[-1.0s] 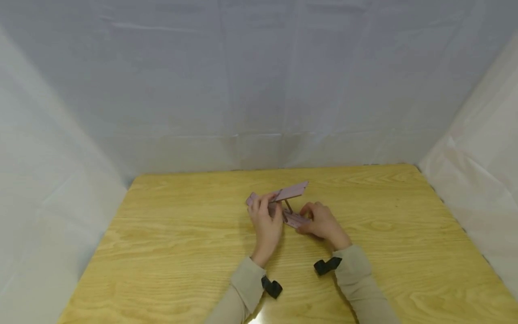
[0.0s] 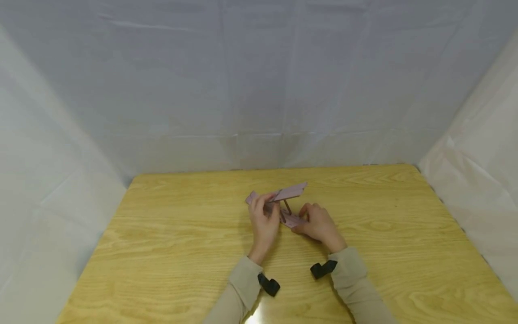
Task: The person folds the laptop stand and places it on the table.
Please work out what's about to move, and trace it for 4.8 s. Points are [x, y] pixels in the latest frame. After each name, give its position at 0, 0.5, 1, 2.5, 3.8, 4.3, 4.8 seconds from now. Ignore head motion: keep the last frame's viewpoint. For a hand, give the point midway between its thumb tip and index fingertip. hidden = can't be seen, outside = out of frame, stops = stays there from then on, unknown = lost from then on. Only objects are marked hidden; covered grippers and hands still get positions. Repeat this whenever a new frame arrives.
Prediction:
right hand: [289, 220] [288, 221] [288, 221] [291, 222] [279, 230] stops

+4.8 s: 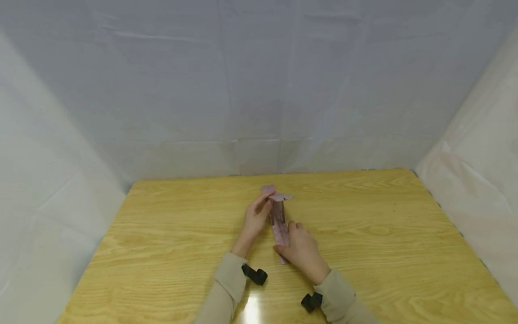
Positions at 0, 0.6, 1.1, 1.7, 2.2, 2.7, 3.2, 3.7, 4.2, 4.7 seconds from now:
left hand: [266, 195] [269, 193] [268, 192] [269, 193] [269, 193] [268, 193] [260, 195] [265, 204] [268, 211] [268, 212]
right hand: [274, 236] [275, 236] [274, 235] [274, 235] [273, 235] [277, 229] [282, 207] [279, 203] [276, 207] [276, 207]

